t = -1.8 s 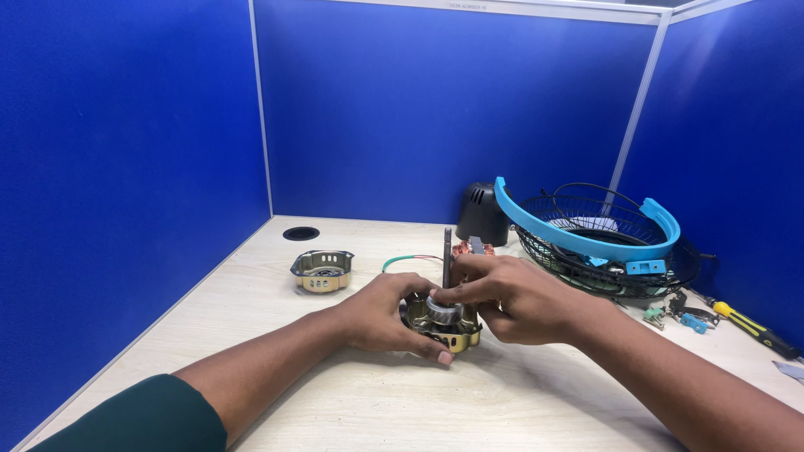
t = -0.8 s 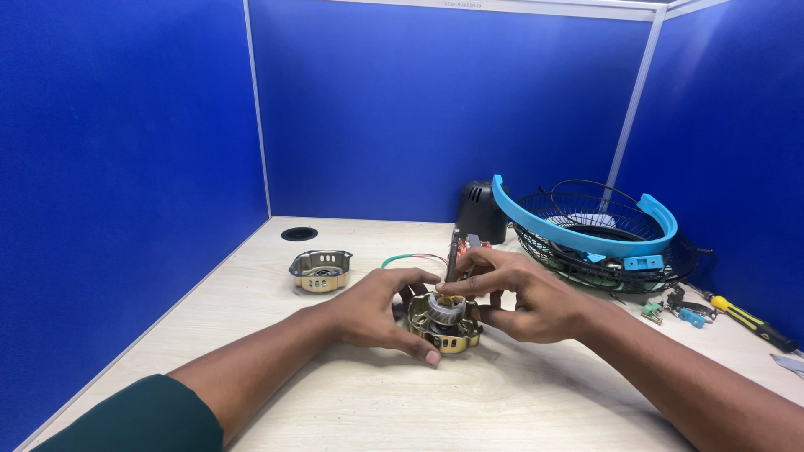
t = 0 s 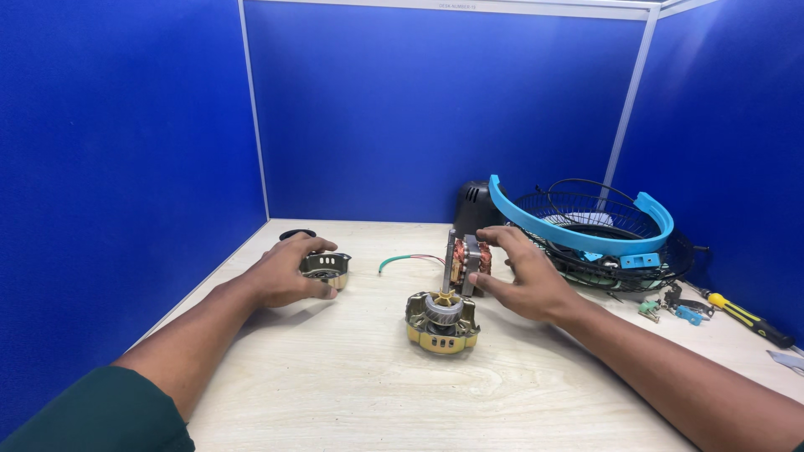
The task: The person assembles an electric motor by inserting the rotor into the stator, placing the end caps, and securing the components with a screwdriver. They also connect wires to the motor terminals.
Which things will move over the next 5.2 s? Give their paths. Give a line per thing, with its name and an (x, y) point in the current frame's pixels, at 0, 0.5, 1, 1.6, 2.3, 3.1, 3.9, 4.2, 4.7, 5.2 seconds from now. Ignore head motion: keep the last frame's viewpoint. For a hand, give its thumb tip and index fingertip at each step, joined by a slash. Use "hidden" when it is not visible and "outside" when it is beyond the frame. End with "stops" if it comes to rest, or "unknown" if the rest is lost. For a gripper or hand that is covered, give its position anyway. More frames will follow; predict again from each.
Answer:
copper-wound stator with wires: (470, 265) (473, 269) (484, 276) (479, 281) (476, 276) (484, 244) (443, 252) (439, 273) (441, 294) (448, 297)
left hand: (329, 299)/(331, 249) (358, 288)/(353, 254) (377, 272)/(376, 262) (375, 275)/(378, 268) (382, 277)/(386, 271) (432, 344)/(423, 289) (442, 344)/(434, 290) (435, 350)/(432, 298) (436, 350)/(432, 306) (434, 345)/(416, 251)
right hand: (472, 278)/(479, 234) (471, 283)/(485, 251) (497, 287)/(495, 249) (502, 281)/(500, 277) (481, 303)/(474, 278) (485, 253)/(502, 238) (456, 249)/(476, 223) (447, 272)/(467, 242) (447, 296)/(467, 263) (458, 308)/(457, 263)

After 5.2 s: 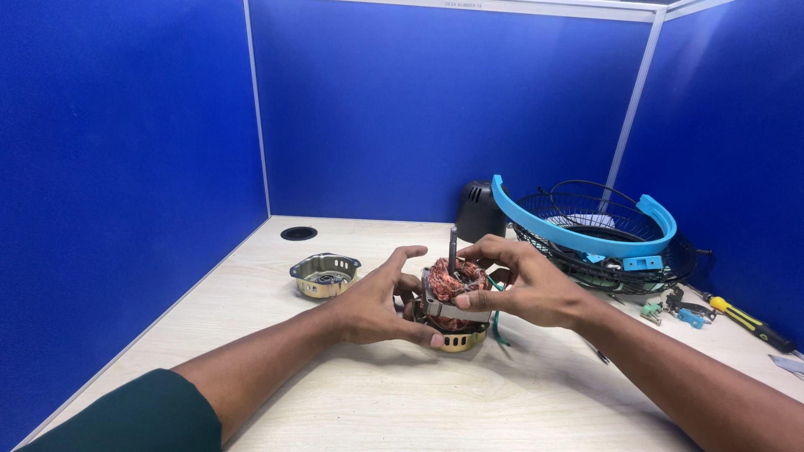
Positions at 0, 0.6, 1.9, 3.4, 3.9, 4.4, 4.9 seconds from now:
right hand: (461, 307)/(460, 263) (459, 291)/(457, 259) (458, 310)/(448, 276) (457, 321)/(455, 282) (465, 327)/(458, 287) (469, 328)/(457, 282) (504, 252)/(500, 255)

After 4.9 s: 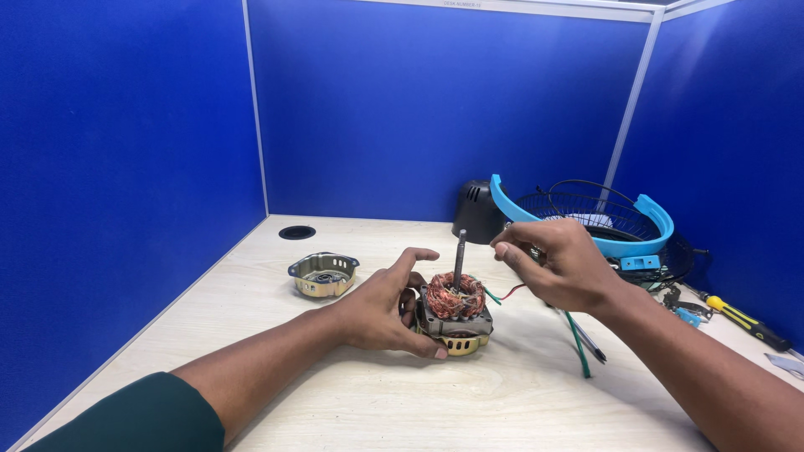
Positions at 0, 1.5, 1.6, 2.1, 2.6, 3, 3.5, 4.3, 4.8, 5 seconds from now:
brass front motor end cap: (323, 275) (333, 273) (336, 271) (399, 251) (432, 242) (448, 229) (462, 227) (469, 239) (464, 249) (461, 259)
left hand: (438, 359)/(432, 254) (339, 294)/(325, 257) (342, 289)/(327, 251) (423, 266)/(383, 234) (413, 220)/(415, 217) (417, 220)/(431, 224) (427, 232)/(433, 209) (428, 260)/(433, 230) (426, 258)/(432, 236) (440, 271)/(436, 231)
right hand: (504, 251)/(500, 254) (497, 268)/(486, 280) (497, 267)/(485, 278) (477, 269)/(470, 272) (470, 251)/(457, 265) (489, 232)/(473, 241) (496, 232)/(483, 224) (502, 244)/(493, 227) (500, 255)/(490, 240) (497, 262)/(487, 247)

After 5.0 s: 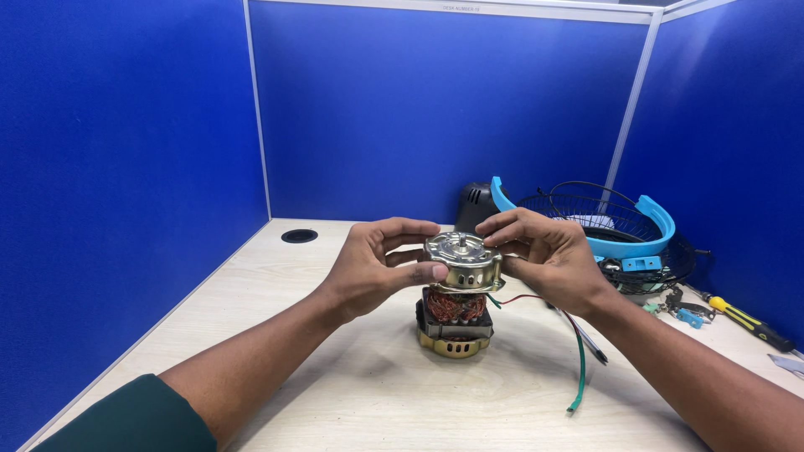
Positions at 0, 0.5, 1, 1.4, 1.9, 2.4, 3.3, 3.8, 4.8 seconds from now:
rotor with steel shaft: (461, 240) (461, 240) (461, 240) (461, 240) (461, 240) (459, 260) stops
copper-wound stator with wires: (455, 313) (455, 313) (455, 313) (455, 313) (452, 331) (448, 334) (451, 335) (443, 326) (449, 331)
brass front motor end cap: (461, 261) (460, 267) (462, 274) (457, 293) stops
left hand: (441, 273)/(436, 235) (441, 289)/(438, 250) (438, 299)/(439, 252) (435, 318)/(438, 270) (428, 362)/(446, 275) (441, 361)/(446, 293) (451, 357)/(446, 295) (458, 346)/(450, 295) (456, 357)/(453, 293)
right hand: (498, 265)/(487, 250) (484, 292)/(474, 238) (479, 304)/(468, 244) (477, 332)/(464, 269) (477, 330)/(464, 272) (477, 332)/(462, 267) (475, 334)/(460, 276) (478, 330)/(459, 273) (490, 289)/(471, 278)

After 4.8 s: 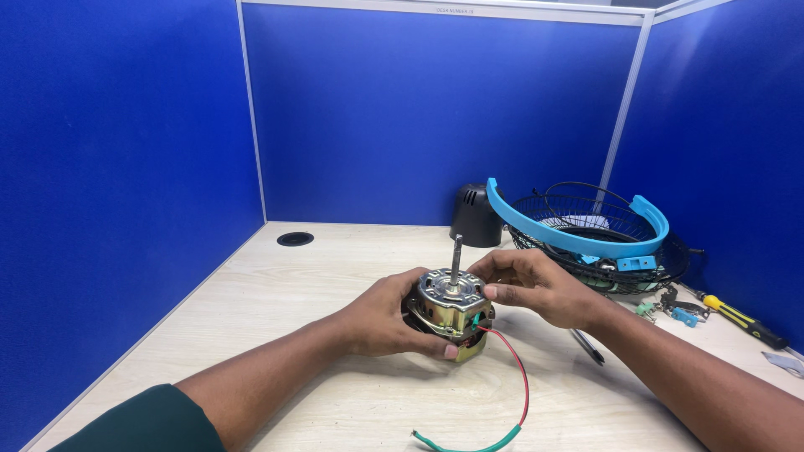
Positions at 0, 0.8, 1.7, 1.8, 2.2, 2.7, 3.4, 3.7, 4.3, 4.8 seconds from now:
brass rear motor end cap: (462, 350) (447, 349) (437, 341) (432, 332) (422, 261) (425, 256) (389, 251) (384, 249) (387, 248) (390, 264)
rotor with steel shaft: (456, 261) (453, 262) (457, 265) (457, 266) (449, 298) (463, 311) (441, 282) (440, 280) (442, 281) (455, 284)
copper-wound stator with wires: (446, 334) (447, 334) (441, 331) (435, 325) (437, 258) (430, 264) (399, 257) (396, 259) (397, 260) (403, 268)
brass front motor end cap: (451, 299) (448, 298) (448, 296) (447, 289) (446, 292) (448, 291) (416, 265) (415, 264) (418, 265) (424, 273)
left hand: (452, 358)/(449, 294) (418, 264)/(415, 301) (430, 280)/(428, 297) (427, 276)/(421, 286) (431, 305)/(413, 267) (434, 317)/(414, 262) (420, 299)/(384, 267) (420, 297)/(378, 259) (422, 297)/(378, 234) (478, 347)/(494, 330)
right hand: (486, 290)/(467, 279) (481, 290)/(487, 328) (478, 279)/(471, 294) (475, 273)/(468, 286) (468, 278)/(461, 257) (471, 289)/(465, 256) (522, 284)/(524, 273) (569, 281)/(562, 281) (605, 296)/(585, 294) (640, 305)/(647, 304)

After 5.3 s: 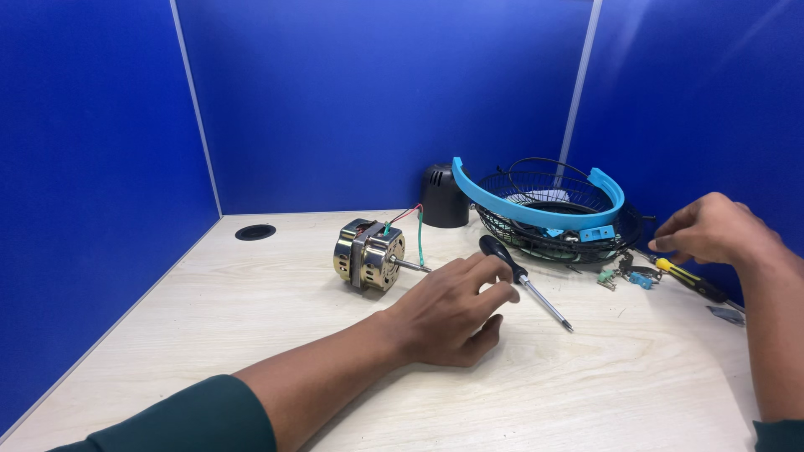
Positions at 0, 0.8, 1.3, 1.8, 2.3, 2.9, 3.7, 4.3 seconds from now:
small blue plastic knob: (641, 280) (641, 280) (641, 280) (641, 280) (653, 285) (695, 297) stops
left hand: (490, 320)/(507, 297) (575, 281)/(539, 269) (565, 270)/(529, 256) (578, 296)/(555, 278) (572, 296)/(561, 279) (572, 296)/(559, 281) stops
right hand: (658, 246)/(664, 242) (635, 241)/(632, 234) (624, 247)/(618, 232) (665, 261)/(658, 249) (650, 284)/(647, 272) (679, 282)/(671, 273) (662, 296)/(653, 286) (659, 290)/(659, 279)

